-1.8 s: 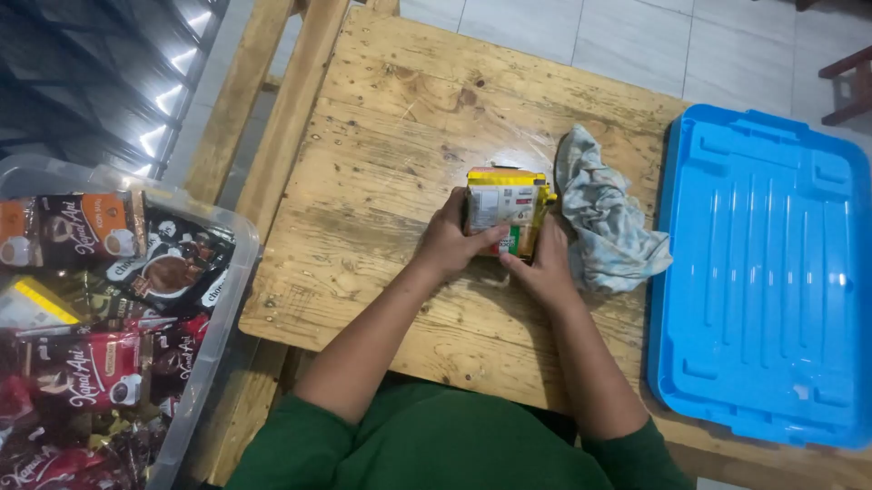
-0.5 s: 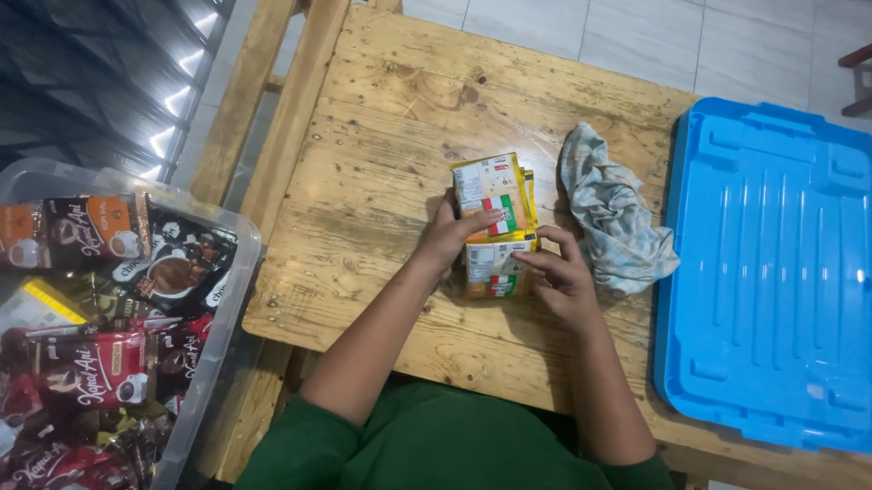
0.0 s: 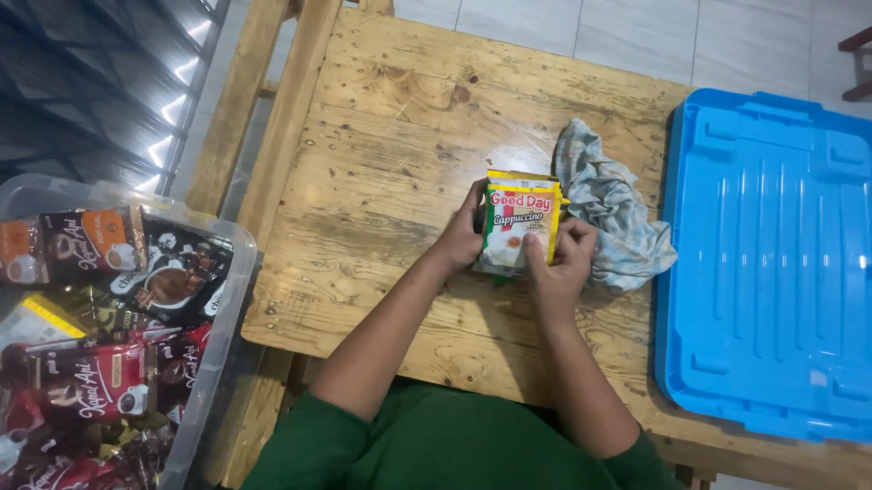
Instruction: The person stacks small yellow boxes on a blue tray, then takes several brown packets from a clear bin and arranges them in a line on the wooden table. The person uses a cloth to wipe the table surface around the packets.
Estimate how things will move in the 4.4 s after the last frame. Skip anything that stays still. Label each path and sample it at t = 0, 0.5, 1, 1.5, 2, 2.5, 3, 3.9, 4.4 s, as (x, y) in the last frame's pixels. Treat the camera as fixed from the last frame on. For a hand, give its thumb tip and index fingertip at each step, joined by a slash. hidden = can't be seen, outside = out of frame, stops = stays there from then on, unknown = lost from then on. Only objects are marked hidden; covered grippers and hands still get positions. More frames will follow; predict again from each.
stack of yellow Good Day cappuccino sachets: (519, 225) (515, 223) (545, 216) (740, 250) (820, 200) (780, 182) (770, 197) (808, 140) (851, 134)
left hand: (519, 254)/(504, 184) (516, 232)/(497, 184) (552, 220)/(514, 154) (801, 243)/(736, 171) (861, 164)/(784, 143) (774, 151)/(752, 130) (760, 170)/(748, 141) (774, 205)/(753, 136) (818, 186)/(827, 84)
right hand: (527, 235)/(545, 255) (520, 233)/(555, 200) (554, 224)/(583, 185) (745, 257)/(770, 221) (813, 206)/(832, 173) (778, 185)/(790, 161) (769, 198)/(784, 178) (828, 132)/(828, 126) (833, 141)/outside

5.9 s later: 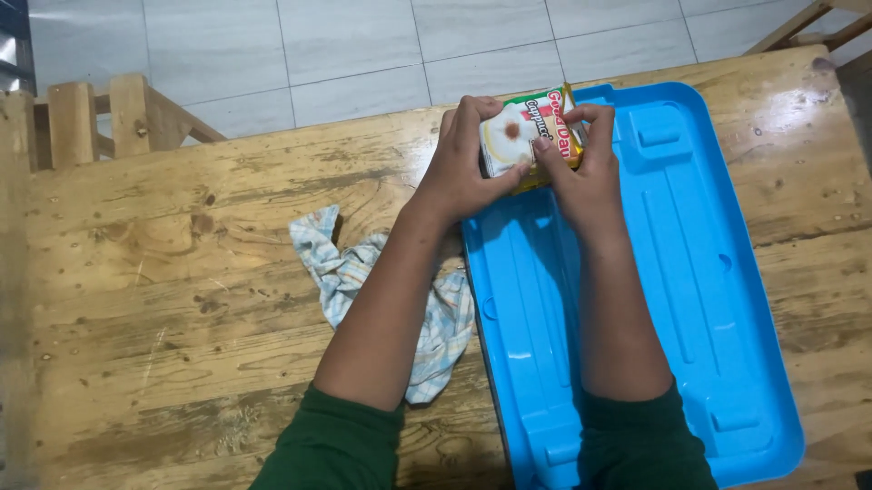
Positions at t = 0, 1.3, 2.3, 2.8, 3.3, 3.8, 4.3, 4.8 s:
stack of yellow Good Day cappuccino sachets: (529, 137) (608, 129) stops
left hand: (530, 168)/(498, 113) (592, 176)/(589, 90) (590, 181)/(586, 97) (590, 182)/(600, 93) (577, 183)/(604, 96) stops
right hand: (533, 136)/(564, 115) (644, 120)/(653, 90) (614, 129)/(637, 97) (590, 129)/(609, 98) (587, 129)/(612, 98) (588, 133)/(611, 101) (586, 129)/(611, 96) (586, 128)/(619, 85)

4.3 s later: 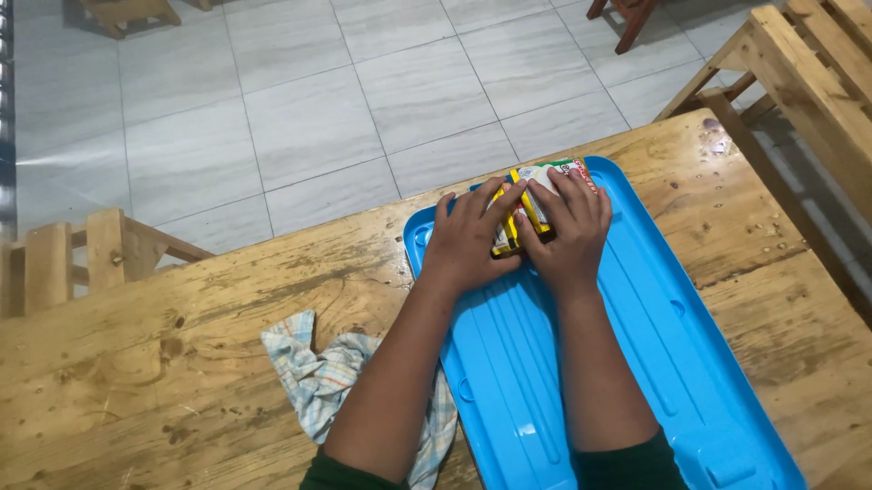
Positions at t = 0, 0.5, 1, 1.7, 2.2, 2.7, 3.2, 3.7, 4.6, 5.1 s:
stack of yellow Good Day cappuccino sachets: (533, 207) (532, 205) (530, 207) (537, 202) (523, 247) stops
left hand: (521, 256)/(524, 184) (521, 255)/(525, 185) (518, 253)/(527, 189) (521, 257)/(523, 186) (444, 366)/(424, 295) outside outside outside outside unknown
right hand: (515, 213)/(529, 183) (514, 212)/(533, 174) (514, 214)/(529, 181) (519, 213)/(525, 186) (441, 313)/(459, 269) outside outside outside outside outside

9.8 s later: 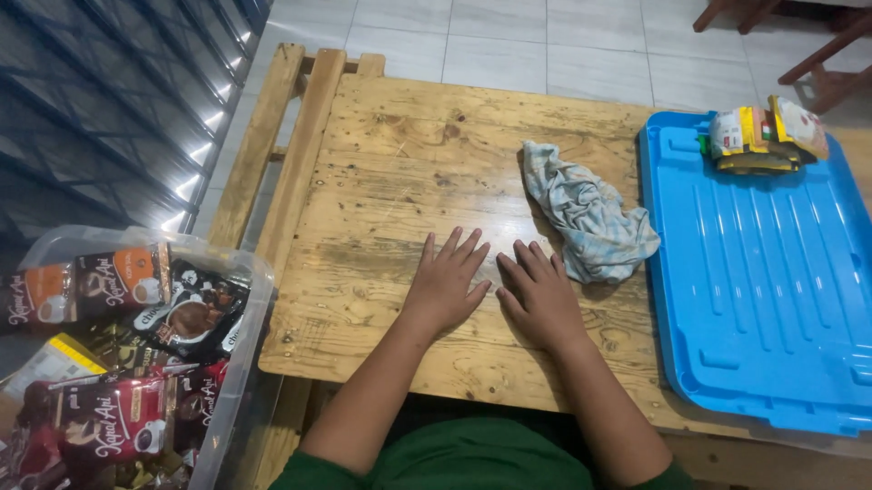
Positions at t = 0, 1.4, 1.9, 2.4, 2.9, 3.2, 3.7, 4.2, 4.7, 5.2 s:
strip of brown and orange Kapal Api sachets: (84, 286) (84, 286) (84, 286) (84, 286) (84, 286) (84, 286) (84, 286) (84, 286) (86, 299) (113, 302)
left hand: (492, 283)/(489, 248) (493, 292)/(490, 251) (494, 292)/(488, 253) (498, 269)/(503, 227) (388, 262)/(377, 215) (284, 311)/(258, 271) (135, 367)/(94, 341) (116, 363)/(108, 362) (109, 355)/(100, 356) (115, 358)/(88, 336)
right hand: (497, 290)/(497, 257) (488, 296)/(494, 258) (493, 295)/(499, 255) (503, 268)/(503, 222) (387, 258)/(376, 212) (280, 307)/(249, 268) (137, 362)/(75, 341) (115, 363)/(72, 346) (128, 325)/(74, 281) (143, 336)/(124, 293)

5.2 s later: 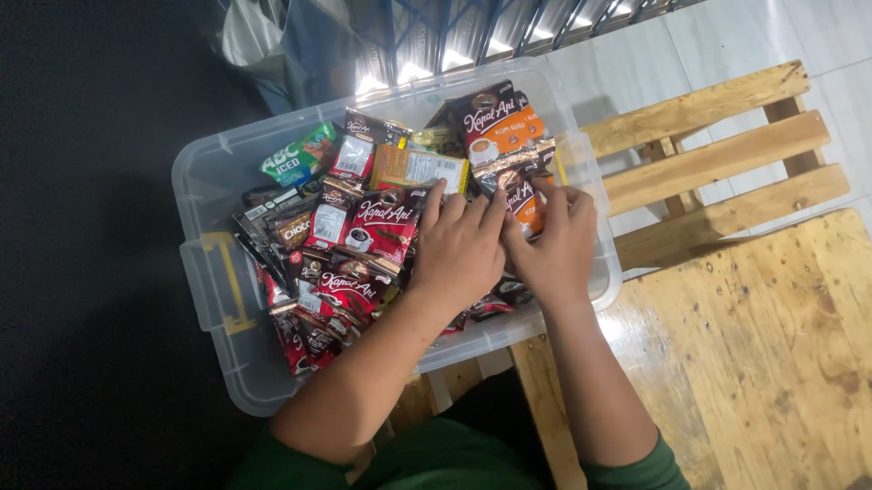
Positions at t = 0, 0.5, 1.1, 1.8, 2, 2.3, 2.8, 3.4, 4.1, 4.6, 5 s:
strip of brown and orange Kapal Api sachets: (507, 157) (501, 151) (531, 183) (533, 224) (546, 224) (686, 192) (544, 240) (536, 261) (530, 276) (670, 372) outside
left hand: (495, 233)/(502, 196) (504, 240)/(497, 231) (514, 232)/(480, 227) (505, 262)/(500, 196) (518, 266)/(510, 194) (556, 292)/(551, 236) (479, 202)/(527, 198) (540, 313)/(502, 201) (516, 345)/(542, 216) outside/(726, 321) outside
right hand: (505, 221)/(537, 181) (513, 172)/(554, 134) (522, 201)/(545, 173) (521, 270)/(579, 188) (531, 270)/(579, 202) (666, 233)/(699, 202) (529, 281)/(594, 228) (520, 315)/(579, 237) (507, 332)/(597, 216) (636, 434)/(747, 326) outside

